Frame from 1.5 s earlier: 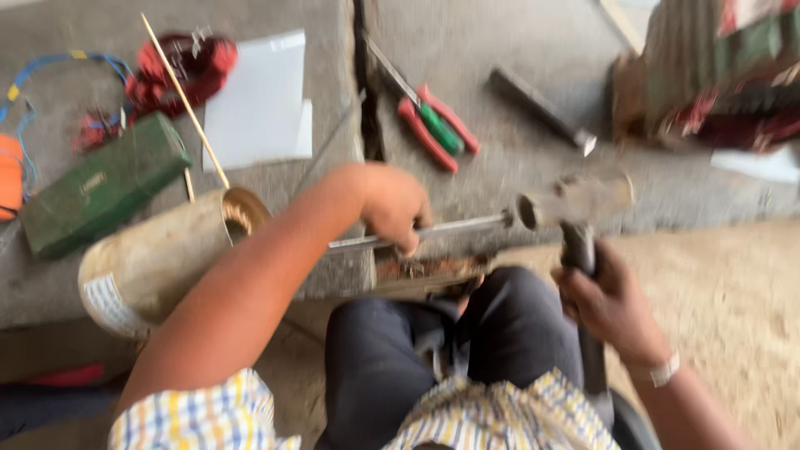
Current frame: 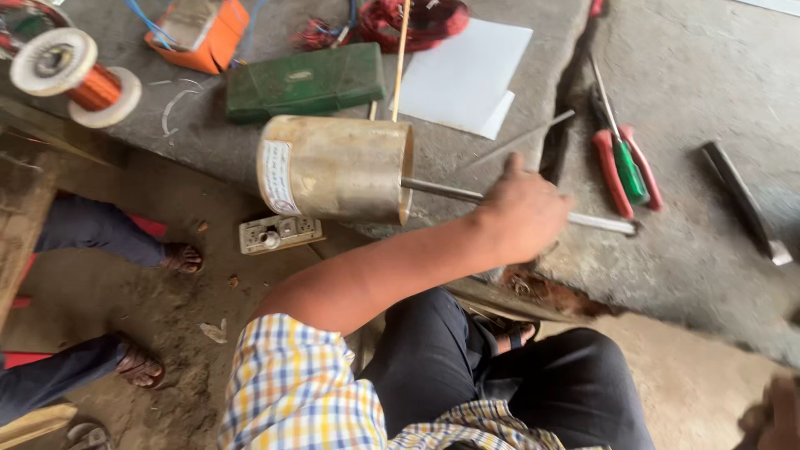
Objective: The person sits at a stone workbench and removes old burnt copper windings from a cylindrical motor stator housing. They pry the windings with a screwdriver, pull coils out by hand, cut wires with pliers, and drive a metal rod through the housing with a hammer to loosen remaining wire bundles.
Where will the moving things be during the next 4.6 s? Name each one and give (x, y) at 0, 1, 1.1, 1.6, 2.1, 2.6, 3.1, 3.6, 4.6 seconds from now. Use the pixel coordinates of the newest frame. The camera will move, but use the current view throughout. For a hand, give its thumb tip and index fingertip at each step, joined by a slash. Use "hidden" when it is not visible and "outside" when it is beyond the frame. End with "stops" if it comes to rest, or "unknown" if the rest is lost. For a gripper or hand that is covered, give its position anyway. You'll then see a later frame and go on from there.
cylindrical metal stator housing: (335, 169) (354, 166) (380, 171) (509, 179) (509, 164) (507, 179) (457, 182) (432, 194) (462, 203)
long steel rod: (519, 206) (543, 209) (584, 217) (684, 210) (738, 219) (706, 234) (666, 231) (637, 196) (681, 256)
hammer with dark handle: (769, 419) (719, 209) stops
bundle of burnt copper windings: hidden hidden hidden (412, 183) (424, 166) (421, 171) hidden hidden hidden
left hand: (544, 220)/(537, 210) (294, 143)/(297, 110) (322, 152)/(317, 113) (391, 178)/(398, 153) (406, 170)/(409, 138) (389, 178)/(400, 153) (632, 234)/(601, 196) (544, 191)/(549, 198) (585, 256)/(572, 213)
right hand: (755, 353)/(750, 361) (565, 224)/(578, 218) (601, 231)/(613, 218) (735, 227)/(738, 229) (783, 225)/(788, 246) (749, 249)/(768, 257) (675, 246)/(696, 233) (658, 201)/(673, 199) (675, 257)/(686, 257)

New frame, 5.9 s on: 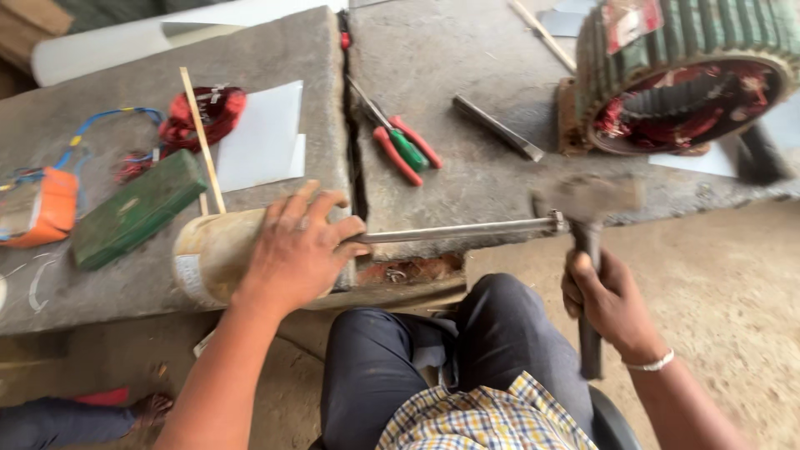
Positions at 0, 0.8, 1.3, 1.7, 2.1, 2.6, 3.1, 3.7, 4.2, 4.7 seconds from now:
cylindrical metal stator housing: (248, 256) (236, 252) (226, 255) (226, 258) (212, 255) (205, 254) (202, 255) (205, 247) (226, 229) (285, 234)
long steel rod: (450, 231) (424, 201) (410, 188) (416, 202) (396, 208) (384, 218) (377, 211) (347, 233) (352, 223) (433, 178)
hammer with dark handle: (586, 244) (672, 244) (572, 234) (780, 292) (568, 240) (543, 252) (723, 279) (527, 168) (474, 163) (474, 163)
bundle of burnt copper windings: hidden hidden hidden hidden hidden hidden hidden hidden (170, 231) (200, 270)
left hand: (358, 251)/(353, 230) (342, 232)/(339, 210) (340, 226)/(335, 210) (335, 237)/(333, 217) (318, 235)/(319, 214) (305, 242)/(309, 224) (303, 240)/(305, 220) (148, 186)/(155, 177) (162, 236)/(154, 223) (208, 282)/(154, 262)
right hand: (577, 254)/(568, 267) (631, 281)/(642, 273) (562, 271)/(568, 264) (777, 247)/(788, 243) (560, 276)/(558, 268) (537, 300)/(541, 279) (743, 243)/(763, 234) (540, 201)/(553, 175) (378, 227)/(391, 215) (456, 178)/(462, 173)

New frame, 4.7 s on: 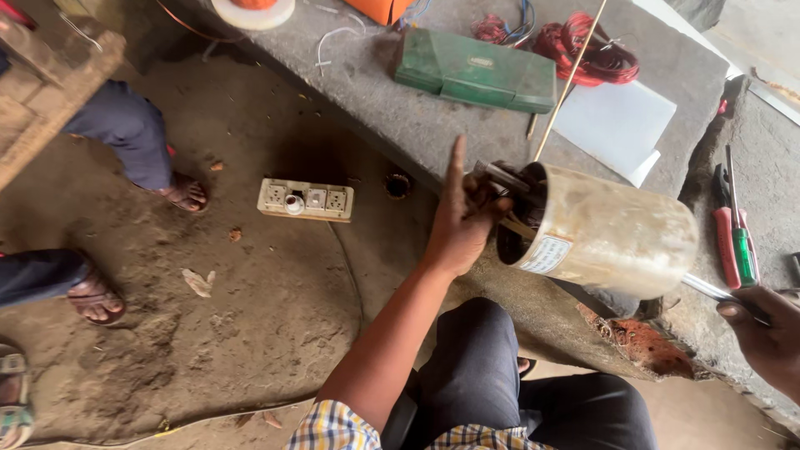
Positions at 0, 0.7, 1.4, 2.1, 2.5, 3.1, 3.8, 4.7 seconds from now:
cylindrical metal stator housing: (600, 230) (604, 207) (556, 198) (600, 205) (646, 233) (613, 220) (643, 229) (635, 223)
long steel rod: (715, 292) (734, 304) (726, 294) (779, 262) outside stops
bundle of burnt copper windings: (506, 188) (516, 164) (471, 157) (502, 227) (572, 265) (554, 238) (568, 275) (560, 269)
left hand: (509, 205)/(459, 137) (511, 179)/(495, 148) (473, 177)/(483, 163) (533, 258)/(523, 227) (566, 315)/(547, 259) (554, 275)/(567, 258) (572, 357)/(577, 345) (556, 330)/(596, 330)
right hand: (722, 307)/(723, 306) (762, 329)/(761, 336) (771, 321)/(778, 320) (795, 338)/(796, 326) (744, 283)/(768, 240) (570, 199)/(591, 165) (632, 224)/(626, 198) (623, 347)/(642, 322)

